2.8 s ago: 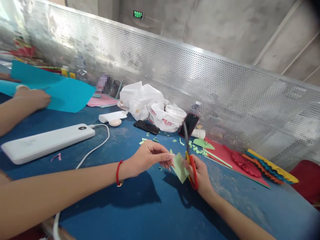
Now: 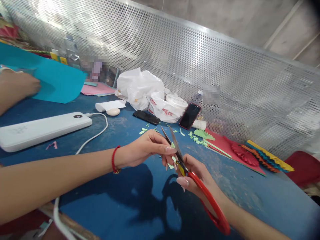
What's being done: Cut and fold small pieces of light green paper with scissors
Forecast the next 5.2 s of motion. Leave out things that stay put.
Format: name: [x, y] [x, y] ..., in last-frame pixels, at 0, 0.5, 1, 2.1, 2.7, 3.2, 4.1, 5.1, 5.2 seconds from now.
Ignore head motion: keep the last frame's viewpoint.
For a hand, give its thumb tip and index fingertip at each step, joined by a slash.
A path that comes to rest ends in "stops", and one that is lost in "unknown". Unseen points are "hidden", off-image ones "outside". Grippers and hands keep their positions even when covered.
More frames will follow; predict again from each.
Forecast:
red and yellow handled scissors: [184, 169] [184, 169] [184, 170] [188, 151] [183, 146] stops
small folded light green paper piece: [173, 147] [173, 148] [173, 147] [169, 159] [170, 162] [174, 169] [172, 170] [173, 168] [173, 168]
left hand: [176, 151]/[174, 159] [177, 153]/[173, 160] [176, 151]/[173, 159] [171, 154]/[168, 156] [174, 164]/[171, 165] [175, 172]/[171, 177] [170, 174]/[168, 180] [170, 170]/[168, 174] [170, 170]/[167, 175]
right hand: [176, 179]/[178, 173] [175, 178]/[181, 177] [177, 178]/[181, 177] [178, 157]/[190, 160] [181, 155]/[180, 158] [177, 168]/[178, 176] [174, 172]/[176, 176] [173, 170]/[173, 173] [174, 171]/[172, 173]

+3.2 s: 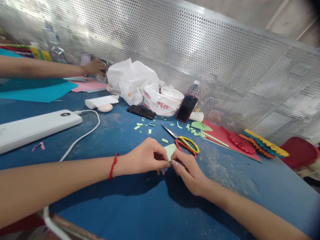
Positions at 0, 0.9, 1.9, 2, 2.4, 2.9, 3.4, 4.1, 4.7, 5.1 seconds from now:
left hand: [170, 165]/[167, 171] [165, 168]/[164, 174] [165, 163]/[164, 168] [165, 164]/[163, 169] [168, 158]/[168, 164] [170, 162]/[168, 166] [169, 161]/[167, 167] [166, 162]/[165, 168] [167, 162]/[165, 169] [169, 164]/[165, 169]
right hand: [172, 162]/[174, 169] [170, 165]/[172, 169] [169, 164]/[169, 166] [170, 165]/[168, 167] [173, 155]/[172, 165] [168, 166]/[174, 169] [172, 162]/[173, 171] [173, 161]/[173, 172] [171, 163]/[172, 173] [168, 164]/[172, 172]

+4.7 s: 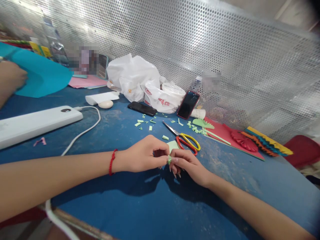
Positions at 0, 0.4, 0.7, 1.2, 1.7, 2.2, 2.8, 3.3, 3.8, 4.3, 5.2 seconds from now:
small folded light green paper piece: [170, 161] [168, 162] [167, 162] [168, 155] [168, 153] [169, 154] [170, 153] [169, 153] [170, 150] stops
curved light green paper scrap: hidden hidden hidden [167, 160] [171, 187] stops
left hand: [167, 159]/[165, 165] [169, 161]/[165, 166] [170, 161]/[167, 163] [165, 158]/[167, 161] [169, 153]/[167, 156] [174, 148]/[166, 154] [171, 153]/[167, 161] [168, 154]/[167, 160] [169, 148]/[170, 154] [165, 147]/[166, 153] [168, 153]/[168, 158]
right hand: [171, 159]/[172, 169] [168, 160]/[172, 169] [168, 159]/[173, 168] [171, 154]/[175, 161] [167, 158]/[171, 159] [171, 153]/[172, 158] [172, 151]/[172, 157] [174, 150]/[175, 154] [172, 154]/[172, 148] [173, 154]/[173, 151] [175, 151]/[175, 150]

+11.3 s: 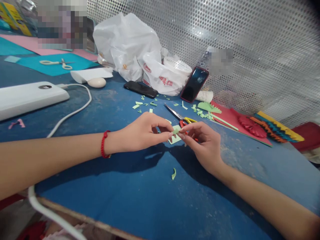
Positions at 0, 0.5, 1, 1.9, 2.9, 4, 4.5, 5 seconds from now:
small folded light green paper piece: [175, 132] [175, 131] [176, 131] [174, 133] [173, 134] [174, 136] [173, 138] [172, 138]
left hand: [171, 135]/[174, 139] [172, 134]/[175, 138] [171, 135]/[174, 138] [170, 135]/[172, 138] [170, 137]/[170, 140] [171, 139]/[169, 143] [168, 141]/[169, 145] [168, 144]/[170, 144]
right hand: [179, 133]/[182, 132] [180, 134]/[183, 131] [181, 133]/[181, 132] [177, 136]/[176, 135] [178, 135]/[181, 135] stops

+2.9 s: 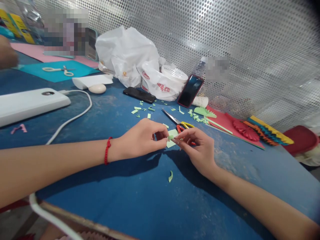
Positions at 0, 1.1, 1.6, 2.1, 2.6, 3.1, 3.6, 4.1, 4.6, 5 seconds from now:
left hand: [167, 140]/[167, 144] [168, 143]/[166, 146] [166, 145]/[166, 148] [165, 148]/[168, 147] [166, 145]/[168, 147] [166, 145]/[168, 147] [166, 144]/[166, 146] [166, 147]/[167, 147] [167, 144]/[167, 147] [167, 146]/[167, 150]
right hand: [175, 139]/[178, 139] [175, 143]/[178, 139] [174, 142]/[177, 141] [175, 141]/[177, 141] [173, 142]/[178, 140] [173, 142]/[179, 137] [173, 141]/[180, 135] [173, 141]/[179, 136] [172, 142]/[179, 136] [174, 142]/[187, 140]

